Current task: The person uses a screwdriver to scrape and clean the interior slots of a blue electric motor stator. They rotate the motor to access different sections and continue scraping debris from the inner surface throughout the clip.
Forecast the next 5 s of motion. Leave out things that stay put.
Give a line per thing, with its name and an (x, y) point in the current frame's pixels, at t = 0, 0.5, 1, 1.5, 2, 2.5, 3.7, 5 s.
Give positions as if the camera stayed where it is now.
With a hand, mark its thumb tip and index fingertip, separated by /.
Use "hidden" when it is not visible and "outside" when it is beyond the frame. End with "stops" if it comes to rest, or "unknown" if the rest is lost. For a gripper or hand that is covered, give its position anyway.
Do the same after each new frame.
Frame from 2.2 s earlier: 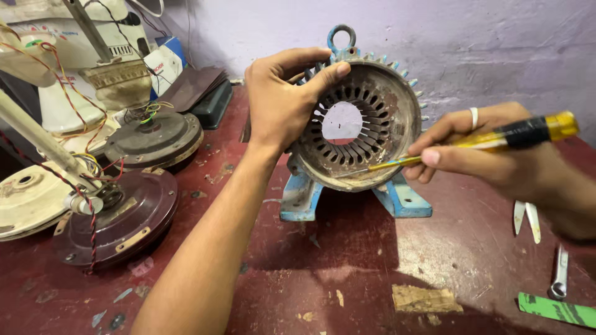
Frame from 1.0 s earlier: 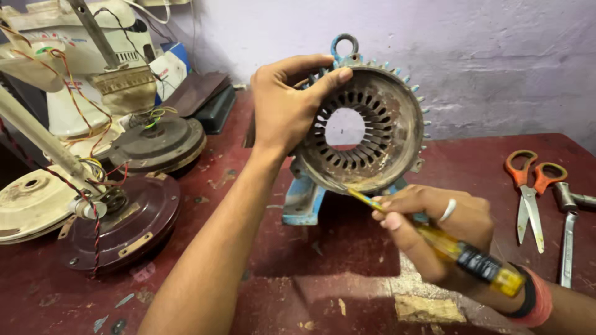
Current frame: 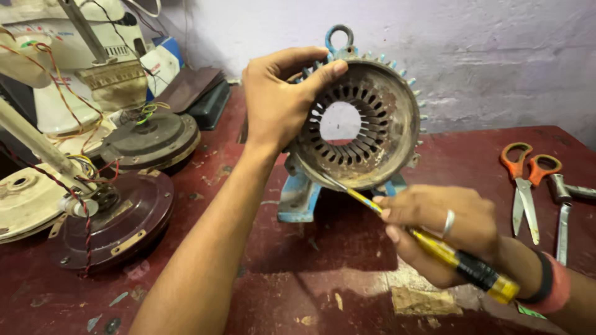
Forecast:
yellow screwdriver with black tape: (413, 233) (376, 236) (390, 239) (391, 240) (370, 228) (369, 234) (365, 225) (374, 239)
right hand: (387, 223)/(382, 215) (372, 230)/(366, 220) (371, 229)/(366, 222) (373, 231)/(371, 220) (363, 225)/(357, 213) (357, 225)/(353, 213) (352, 223)/(347, 211) (360, 226)/(358, 216)

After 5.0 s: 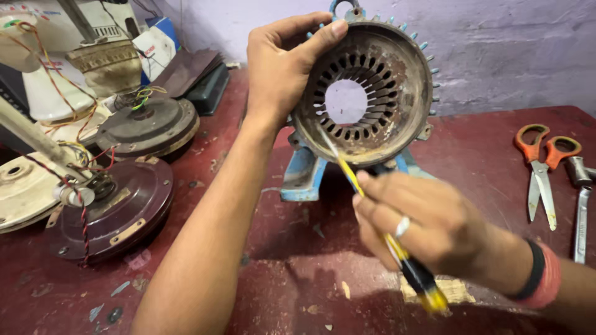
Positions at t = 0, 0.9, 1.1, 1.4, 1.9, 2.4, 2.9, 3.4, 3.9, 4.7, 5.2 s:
yellow screwdriver with black tape: (380, 219) (444, 202) (424, 197) (437, 191) (443, 166) (456, 160) (443, 160) (479, 144) (487, 122) (463, 88) (475, 46)
right hand: (366, 205)/(363, 194) (401, 194)/(392, 187) (413, 196)/(406, 185) (417, 191)/(412, 186) (421, 163)/(416, 164) (417, 161)/(413, 165) (427, 145)/(418, 152) (437, 142)/(437, 148) (466, 131)/(461, 130) (417, 114)/(415, 106) (469, 74)/(465, 60)

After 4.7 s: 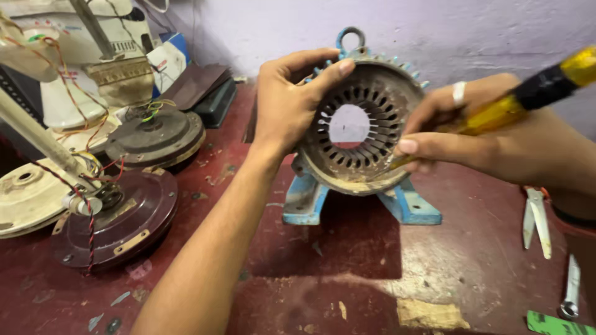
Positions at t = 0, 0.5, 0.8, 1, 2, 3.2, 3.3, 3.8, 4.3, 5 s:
yellow screwdriver with black tape: (466, 126) (477, 86) (452, 100) (453, 99) (437, 117) (440, 112) (472, 102) (448, 102) (453, 97) (456, 91)
right hand: (422, 147)/(419, 139) (472, 111)/(467, 97) (428, 96)/(412, 84) (446, 108)/(442, 88) (441, 128)/(432, 123) (438, 123)/(437, 106) (429, 118)/(427, 127) (450, 106)/(443, 104) (434, 106)/(547, 22) (442, 91)/outside

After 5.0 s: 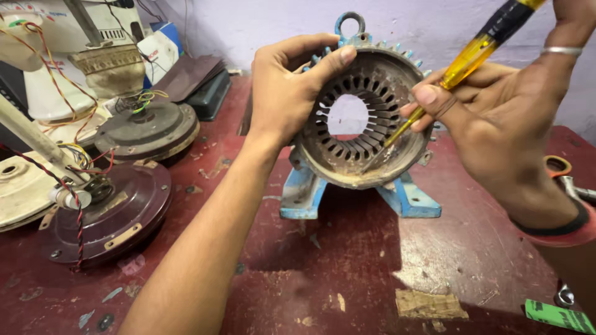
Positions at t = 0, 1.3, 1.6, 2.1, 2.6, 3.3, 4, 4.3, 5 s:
yellow screwdriver with black tape: (453, 78) (474, 66) (483, 69) (465, 73) (474, 79) (482, 77) (470, 91) (483, 82) (458, 100)
right hand: (438, 79)/outside (456, 79)/(517, 32) (456, 69)/(523, 17) (457, 70)/outside (459, 79)/(464, 77) (457, 93)/(475, 58) (461, 90)/outside (474, 83)/outside (474, 89)/(503, 23)

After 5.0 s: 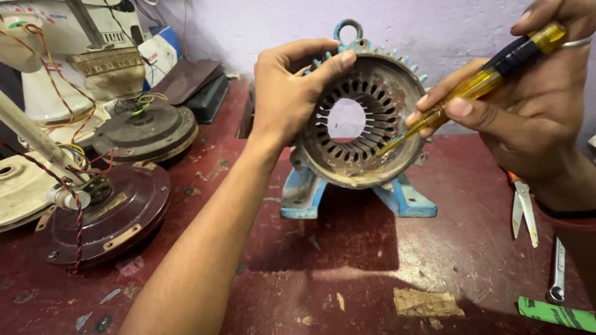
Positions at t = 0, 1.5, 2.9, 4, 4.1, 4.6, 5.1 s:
yellow screwdriver with black tape: (452, 102) (461, 95) (443, 103) (458, 98) (457, 99) (463, 112) (479, 145)
right hand: (467, 92)/(494, 30) (473, 86)/(505, 34) (456, 85)/(494, 44) (466, 77)/(504, 32) (466, 82)/(509, 37) (475, 87)/(529, 53) (486, 143)/(484, 125)

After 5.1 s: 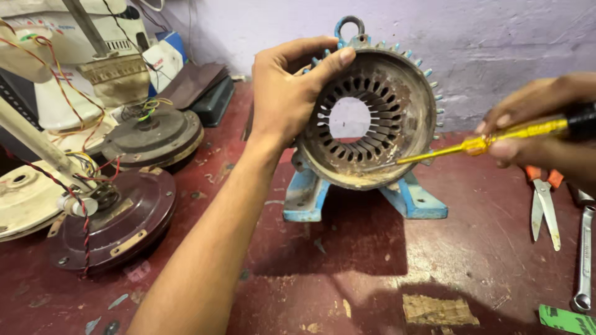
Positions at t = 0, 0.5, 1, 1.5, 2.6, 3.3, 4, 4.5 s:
blue electric motor stator: (365, 126) (362, 124) (362, 123) (363, 122) (359, 120) (345, 132) (347, 109) (351, 136)
yellow screwdriver with black tape: (486, 143) (481, 125) (458, 164) (460, 167) (452, 198) (400, 83) (422, 113) (446, 170)
left hand: (349, 55)/(339, 45) (348, 57)/(337, 45) (348, 56)/(337, 46) (348, 57)/(339, 48) (342, 49)/(338, 42) (326, 78)/(321, 49) (327, 52)/(309, 59) (340, 66)/(333, 61)
right hand: (493, 141)/(491, 122) (502, 127)/(531, 107) (471, 178)/(450, 154) (470, 179)/(447, 159) (428, 218)/(401, 178) (418, 96)/(416, 92) (411, 109)/(398, 111) (434, 159)/(412, 162)

